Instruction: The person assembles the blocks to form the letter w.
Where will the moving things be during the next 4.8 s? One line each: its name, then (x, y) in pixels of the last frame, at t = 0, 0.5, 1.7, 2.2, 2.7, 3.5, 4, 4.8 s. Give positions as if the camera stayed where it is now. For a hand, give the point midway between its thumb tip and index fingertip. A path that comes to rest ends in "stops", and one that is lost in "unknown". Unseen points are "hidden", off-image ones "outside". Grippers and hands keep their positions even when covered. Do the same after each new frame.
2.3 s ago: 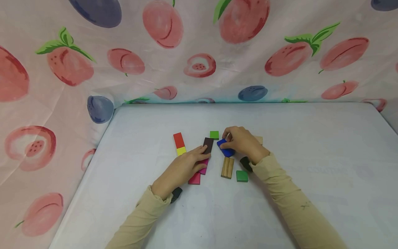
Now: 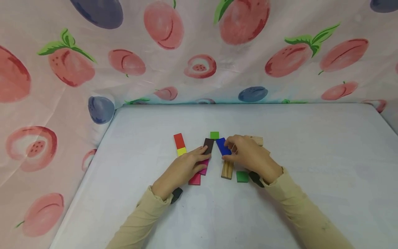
right hand: (225, 153) (226, 161) (226, 168) (227, 168) (230, 167) (232, 165) (235, 166) (243, 176)

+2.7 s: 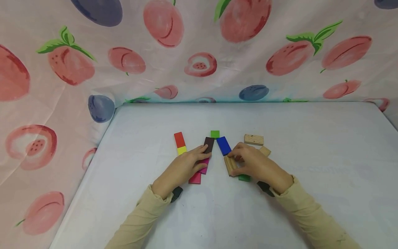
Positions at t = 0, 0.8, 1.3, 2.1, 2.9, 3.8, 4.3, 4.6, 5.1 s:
right hand: (230, 166) (232, 164) (235, 165) (244, 175) (244, 178) (243, 179) (243, 178) (243, 176) (250, 167)

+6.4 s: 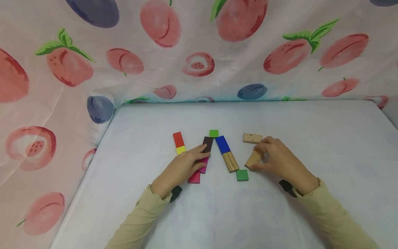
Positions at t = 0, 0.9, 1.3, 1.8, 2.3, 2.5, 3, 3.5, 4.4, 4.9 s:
right hand: (253, 160) (250, 158) (249, 159) (248, 161) (248, 161) (247, 160) (248, 149) (251, 140) (250, 135) (249, 132)

